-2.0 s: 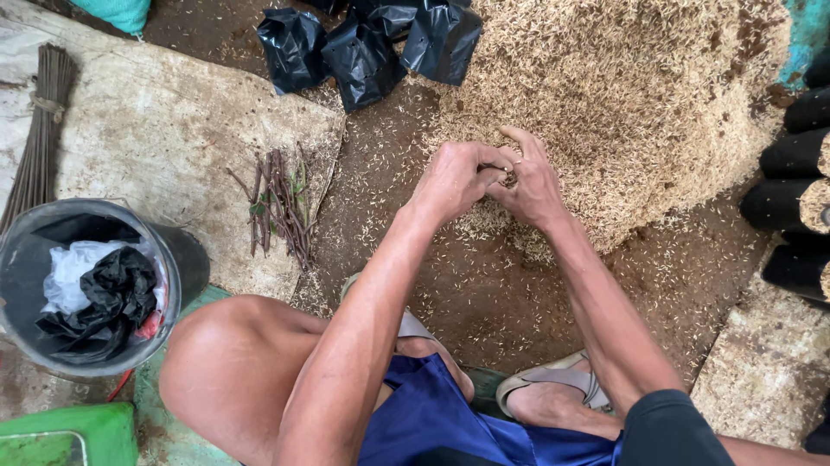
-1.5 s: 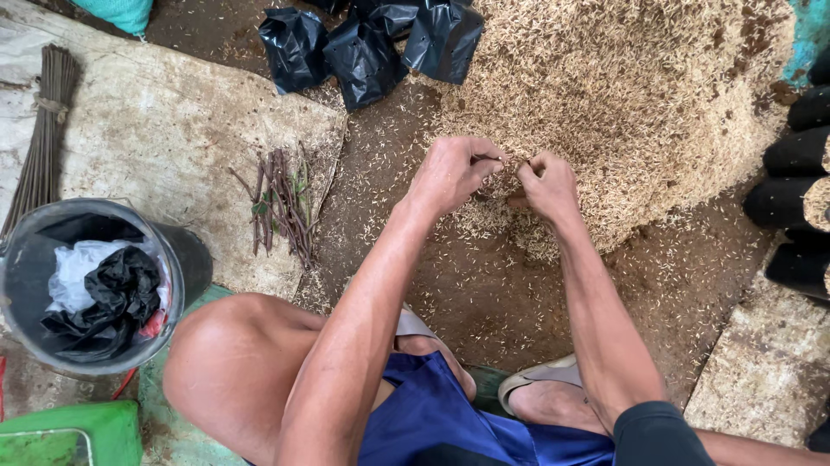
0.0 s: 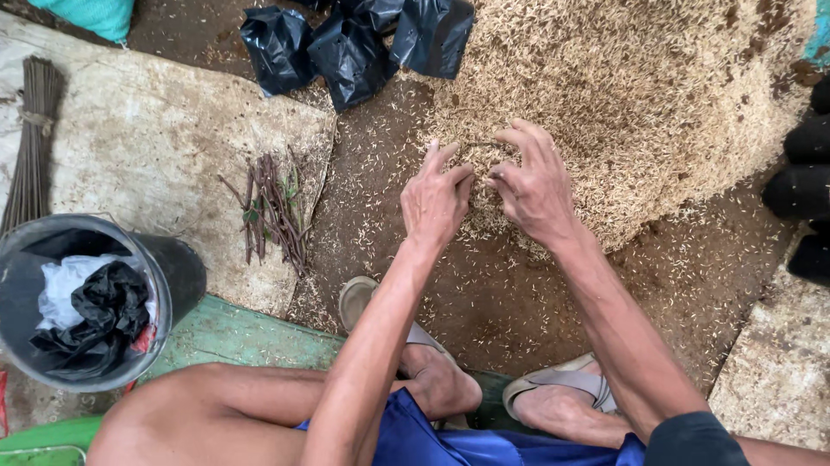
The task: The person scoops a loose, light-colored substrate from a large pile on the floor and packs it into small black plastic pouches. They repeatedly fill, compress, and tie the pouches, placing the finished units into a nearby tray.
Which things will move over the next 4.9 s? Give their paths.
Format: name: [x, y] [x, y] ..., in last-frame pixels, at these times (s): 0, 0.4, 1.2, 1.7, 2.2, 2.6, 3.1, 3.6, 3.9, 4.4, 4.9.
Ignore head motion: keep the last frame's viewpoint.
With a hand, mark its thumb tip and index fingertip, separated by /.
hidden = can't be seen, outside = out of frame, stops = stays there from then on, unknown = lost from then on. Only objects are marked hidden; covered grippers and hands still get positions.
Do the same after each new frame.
left hand: [463, 177]/[468, 178] [463, 178]/[468, 171] [468, 194]/[474, 164] [451, 178]/[435, 167] [447, 180]/[448, 192] [453, 164]/[443, 159] [463, 155]/[461, 157] [461, 191]/[432, 153] [457, 193]/[434, 157] [453, 177]/[442, 193] [461, 169]/[448, 156]
right hand: [491, 179]/[501, 182] [485, 174]/[496, 172] [499, 191]/[493, 164] [507, 174]/[517, 161] [525, 179]/[520, 183] [505, 168]/[504, 164] [492, 156]/[489, 155] [470, 205]/[480, 129] [485, 197]/[482, 127] [504, 189]/[508, 204] [505, 176]/[512, 166]

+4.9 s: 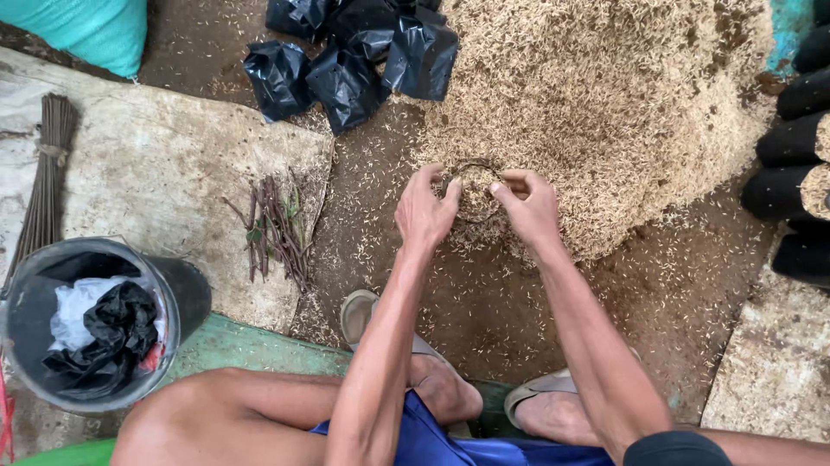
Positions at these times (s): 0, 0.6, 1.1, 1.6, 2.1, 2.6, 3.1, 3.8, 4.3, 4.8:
left hand: [453, 184]/[441, 173] [471, 173]/[471, 166] [465, 176]/[460, 178] [475, 174]/[471, 170] [446, 182]/[446, 167] [463, 196]/[467, 171] [459, 207]/[460, 176] [465, 203]/[468, 176] [461, 194]/[461, 189] [459, 195]/[463, 189]
right hand: [495, 189]/[502, 180] [486, 188]/[483, 195] [499, 171]/[525, 138] [563, 130]/[560, 152] [546, 147]/[535, 148] [496, 185]/[487, 172] [487, 211]/[487, 187] [487, 190]/[475, 178] [481, 202]/[483, 189] [480, 202]/[480, 169]

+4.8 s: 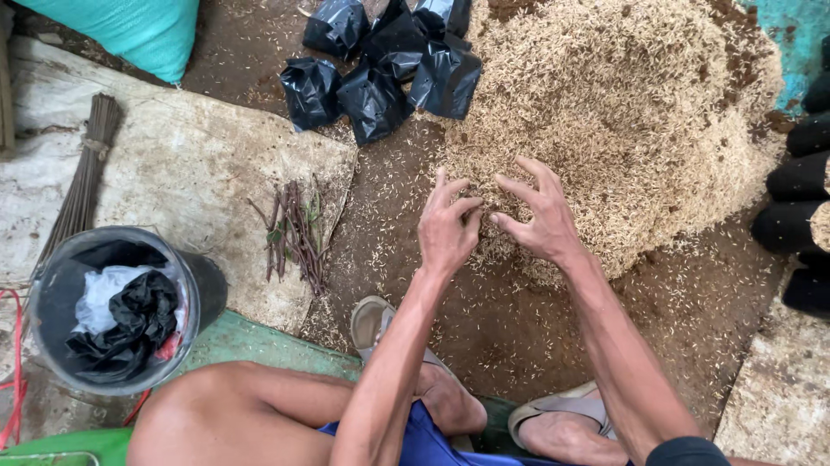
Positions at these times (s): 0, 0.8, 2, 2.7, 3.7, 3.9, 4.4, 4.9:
black plastic pouch filled with husk mix: [488, 220] [487, 214] [489, 214] [692, 187] [785, 291] [783, 284] [778, 282] [803, 280]
left hand: [474, 211]/[478, 205] [459, 205]/[449, 220] [468, 202]/[453, 189] [629, 147]/[602, 156] [749, 242]/[722, 216] [769, 232]/[727, 204] [766, 235]/[719, 212] [625, 312]/[628, 290]
right hand: [494, 219]/[496, 187] [514, 207]/[513, 220] [504, 208]/[517, 216] [702, 171]/[661, 154] [769, 301]/[741, 300] [766, 294]/[742, 312] [754, 288]/[739, 305] [676, 261]/[702, 251]

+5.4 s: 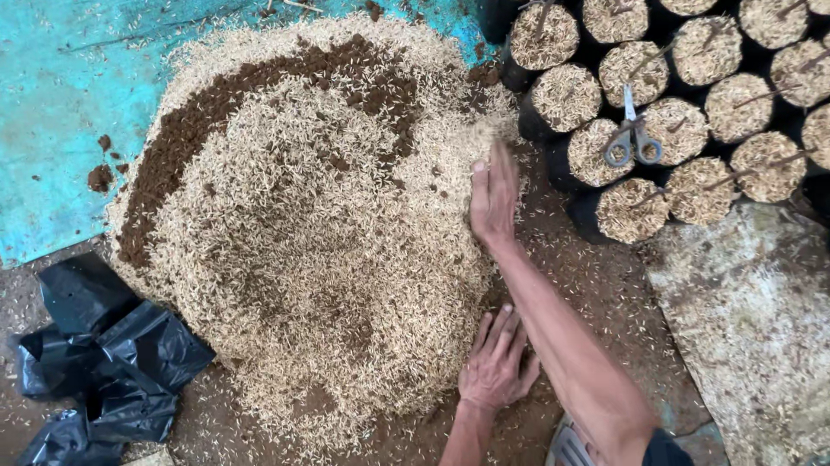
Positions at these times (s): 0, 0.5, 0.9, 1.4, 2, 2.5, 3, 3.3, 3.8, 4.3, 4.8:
left hand: [536, 354]/[519, 316] [537, 358]/[521, 321] [536, 358]/[522, 323] [535, 357]/[524, 324] [539, 352]/[527, 315] [542, 337]/[530, 298] [487, 364]/[472, 339] [311, 364]/[287, 357] [319, 372]/[286, 367] [324, 366]/[289, 363] [316, 378]/[284, 363]
right hand: [489, 160]/[501, 129] [478, 110]/[494, 94] [448, 88]/[467, 62] [451, 85]/[467, 87] [407, 132]/[414, 158] [386, 217]/[354, 201] [357, 202]/[355, 195] [265, 168]/[276, 118] [293, 145]/[301, 117] [294, 149]/[326, 134] [346, 301]/[333, 277]

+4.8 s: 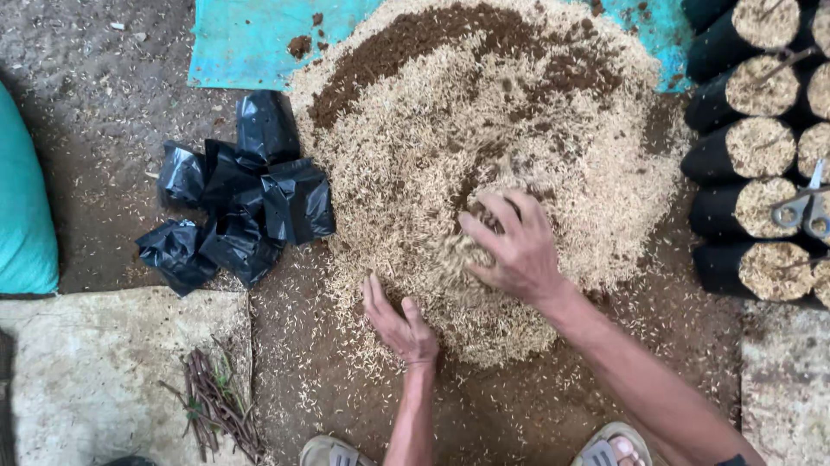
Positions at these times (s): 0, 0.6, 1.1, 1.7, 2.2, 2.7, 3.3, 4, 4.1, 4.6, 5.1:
left hand: [403, 298]/[370, 276] [484, 270]/[425, 246] [437, 271]/[438, 288] [408, 302]/[381, 287] [452, 290]/[409, 268] [447, 290]/[427, 289] [386, 245]/[352, 230] [408, 216]/[394, 236] [413, 214]/[416, 236] [430, 270]/[378, 238] [439, 251]/[436, 281]
right hand: [464, 244]/[469, 217] [517, 271]/[555, 233] [500, 218]/[513, 197] [653, 238]/[664, 224] [520, 278]/[561, 259] [515, 218]/[537, 191] [467, 161]/[459, 150] [457, 180]/[506, 172] [470, 178]/[489, 177] [563, 255]/[576, 245] [511, 205]/[506, 202]

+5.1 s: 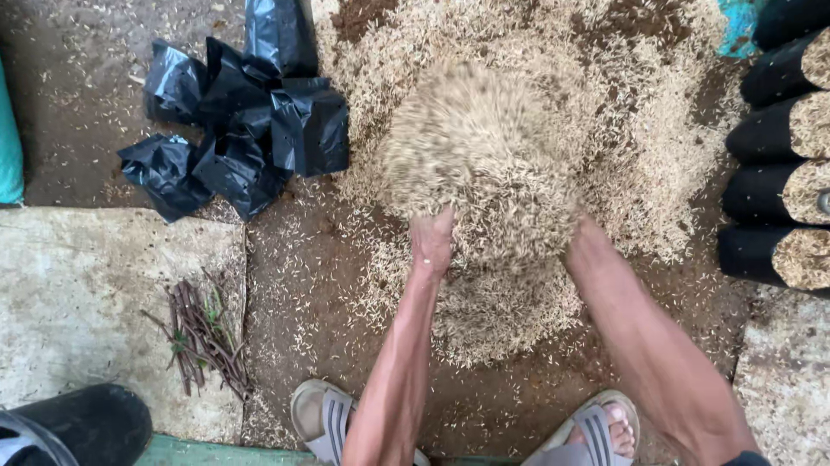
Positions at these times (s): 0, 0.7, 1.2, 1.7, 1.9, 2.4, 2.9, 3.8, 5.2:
left hand: [449, 205]/[442, 237] [465, 180]/[433, 198] [388, 197]/[356, 183] [386, 201]/[360, 188] [376, 211]/[343, 191] [387, 214]/[354, 186] [422, 211]/[370, 184] [387, 209]/[370, 193] [482, 131]/[467, 135]
right hand: [537, 163]/[528, 161] [542, 123]/[543, 132] outside [432, 53]/[440, 38] [445, 137]/[455, 135] [413, 130]/[416, 105] [517, 244]/[535, 200] [604, 199]/[611, 172] [598, 291]/[621, 273]

